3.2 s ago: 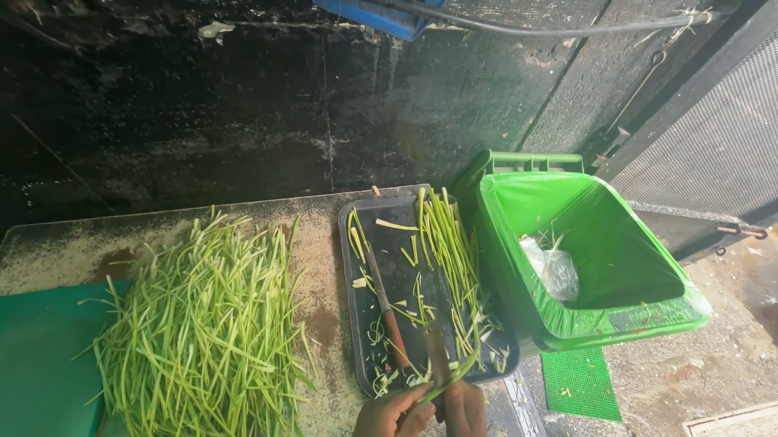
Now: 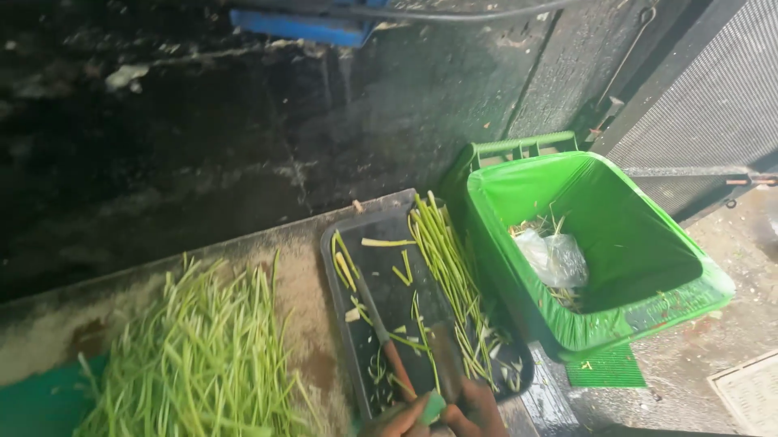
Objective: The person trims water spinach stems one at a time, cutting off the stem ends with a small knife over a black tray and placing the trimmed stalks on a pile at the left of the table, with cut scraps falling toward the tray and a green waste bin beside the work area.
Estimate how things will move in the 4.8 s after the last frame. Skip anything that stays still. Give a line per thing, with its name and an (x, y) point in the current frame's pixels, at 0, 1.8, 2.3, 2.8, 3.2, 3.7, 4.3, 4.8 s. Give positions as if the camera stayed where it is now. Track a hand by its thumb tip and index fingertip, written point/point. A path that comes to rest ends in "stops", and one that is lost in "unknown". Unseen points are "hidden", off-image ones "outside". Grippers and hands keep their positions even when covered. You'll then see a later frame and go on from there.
small dark-handled knife: (447, 368) (419, 398) (409, 406) (398, 415) (434, 365) (425, 374) (418, 399) (395, 402)
green water spinach stalk: (430, 409) (435, 421) (378, 400) (317, 362) (335, 393) (404, 424) (420, 432) (417, 424)
left hand: (422, 429)/(427, 399) outside/(423, 423) (382, 353)/(390, 368) (319, 363)/(328, 350) (336, 397)/(347, 382) (396, 436)/(402, 414) outside/(416, 420) outside/(409, 433)
right hand: (450, 413)/(440, 387) (440, 424)/(423, 424) unknown

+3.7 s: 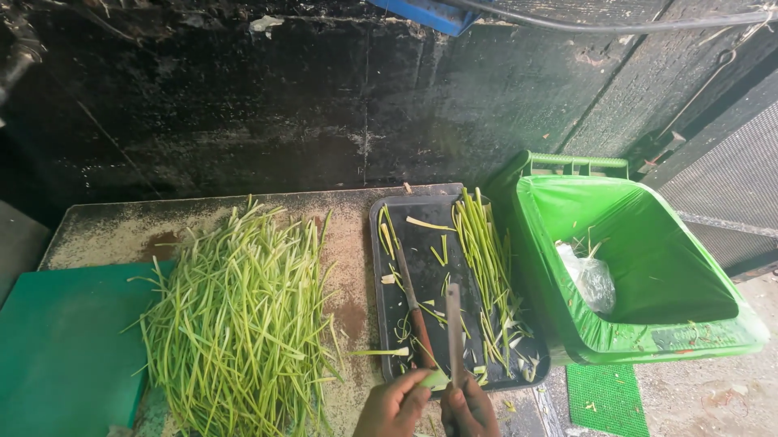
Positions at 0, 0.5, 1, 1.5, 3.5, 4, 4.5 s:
small dark-handled knife: (456, 345) (449, 361) (424, 361) (435, 366) hidden hidden (525, 388)
green water spinach stalk: (432, 381) (450, 386) (447, 379) (454, 384) (264, 294) hidden hidden
left hand: (424, 388)/(430, 374) (446, 393)/(447, 376) (436, 394)/(437, 387) (437, 400)/(439, 393) (261, 296)/(271, 308) (240, 277)/(197, 276) (392, 375)/(387, 365)
right hand: (457, 391)/(444, 385) (458, 392)/(454, 376) (451, 384)/(444, 402) (454, 389)/(443, 410) unknown

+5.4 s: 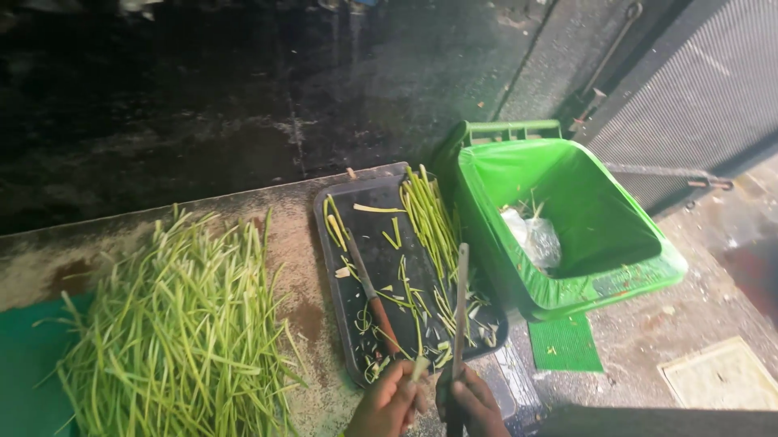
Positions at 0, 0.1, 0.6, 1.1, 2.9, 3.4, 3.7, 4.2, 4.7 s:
small dark-handled knife: (459, 328) (458, 326) (441, 339) (423, 339) hidden hidden (448, 318) (443, 301) (455, 317)
green water spinach stalk: hidden hidden hidden hidden (419, 243) (412, 277) (406, 305) (393, 372) (431, 372)
left hand: (412, 382)/(423, 373) (418, 383)/(431, 363) (419, 389)/(436, 367) (420, 392)/(430, 370) (437, 255)/(423, 258) unknown
right hand: (462, 380)/(446, 372) (451, 373)/(443, 364) (445, 377)/(434, 359) (433, 385)/(414, 387) unknown

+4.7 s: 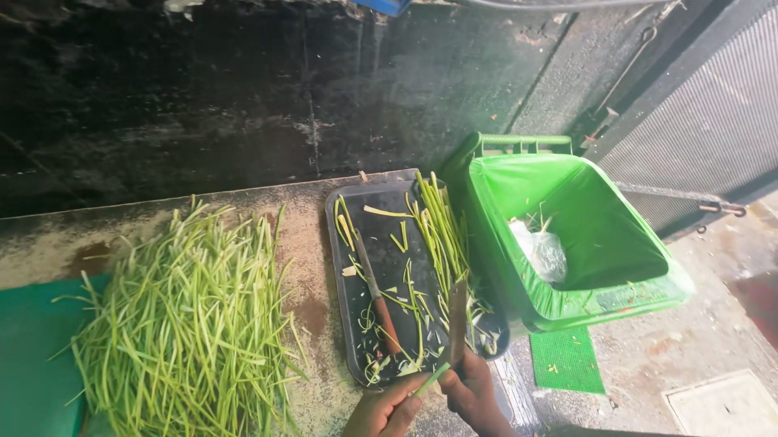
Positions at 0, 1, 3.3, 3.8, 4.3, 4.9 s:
small dark-handled knife: (457, 328) (426, 340) hidden hidden (444, 332) (452, 313)
left hand: (417, 399)/(430, 374) (411, 391)/(418, 371) (425, 261)/(412, 253) unknown
right hand: (444, 373)/(440, 360) (434, 372)/(422, 387) unknown

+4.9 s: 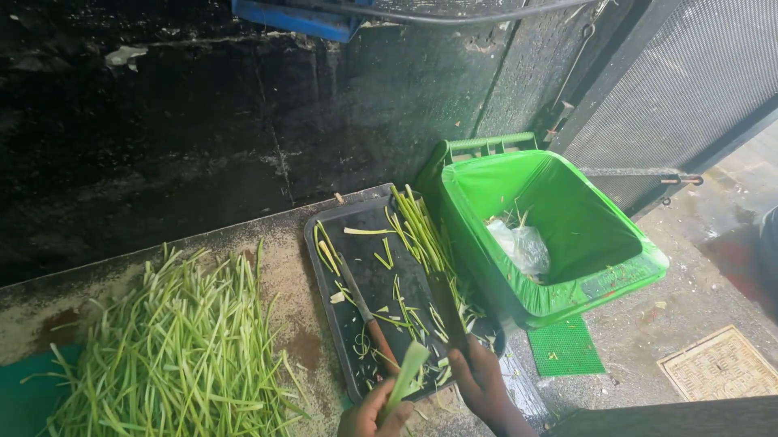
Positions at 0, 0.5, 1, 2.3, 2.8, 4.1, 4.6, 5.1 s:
small dark-handled knife: (450, 318) (390, 354) (437, 323) (426, 351) (410, 356) (412, 368) (415, 363) (428, 355)
thick green water spinach stalk: (406, 376) (401, 372) (410, 373) (433, 373) (441, 361) (362, 367) (416, 399) (424, 398)
pale green stalk strip: hidden hidden hidden hidden hidden (359, 352) (353, 371) (353, 371)
left hand: (408, 407)/(403, 375) (408, 402)/(399, 375) (395, 404)/(397, 376) (416, 400)/(418, 377) (421, 398)/(419, 383) (365, 368)/(363, 368) (413, 408)/(417, 381) (430, 412)/(423, 384)
right hand: (448, 362)/(451, 359) (424, 376)/(424, 341) (443, 358)/(440, 354) (433, 388)/(427, 391) (432, 380)/(421, 394) (434, 411)/(429, 427) (427, 401)/(415, 391) (444, 390)/(428, 402)

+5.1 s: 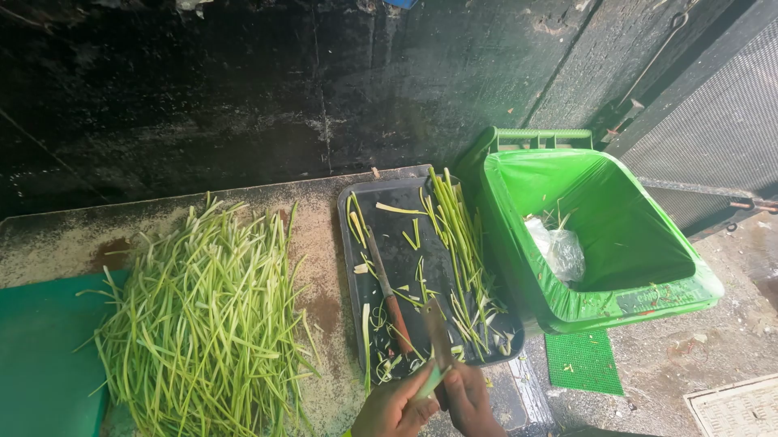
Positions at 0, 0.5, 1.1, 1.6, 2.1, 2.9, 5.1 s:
small dark-handled knife: (440, 342) (441, 342) (417, 334) (413, 337) (408, 339) (441, 342) hidden
thick green water spinach stalk: (429, 382) (433, 380) (420, 394) (313, 351) (363, 351) (429, 387) hidden
left hand: (433, 397)/(430, 369) (430, 398)/(434, 366) (420, 349)/(438, 360) (303, 308)/(311, 310) (364, 358)/(371, 348) (431, 402)/(436, 370) (239, 285)/(204, 278)
right hand: (450, 378)/(432, 387) (446, 382)/(433, 388) (435, 372)/(411, 372) unknown

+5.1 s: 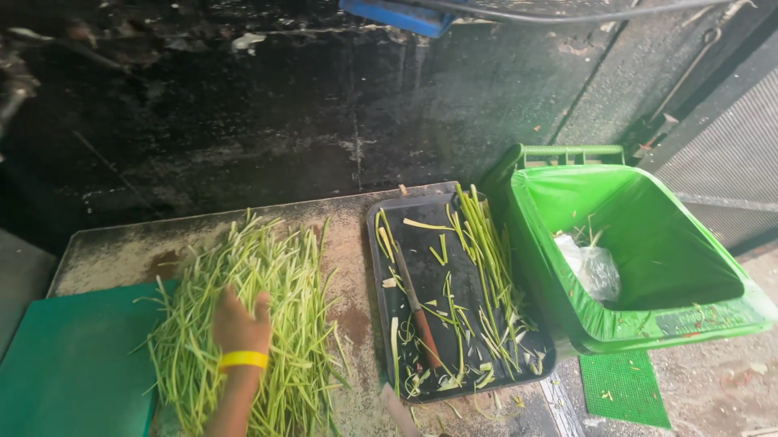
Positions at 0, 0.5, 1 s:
pale green stalk strip: (395, 352) (408, 350) (418, 349)
left hand: (270, 295)/(239, 288) (398, 340)/(386, 324) (421, 352)/(429, 344)

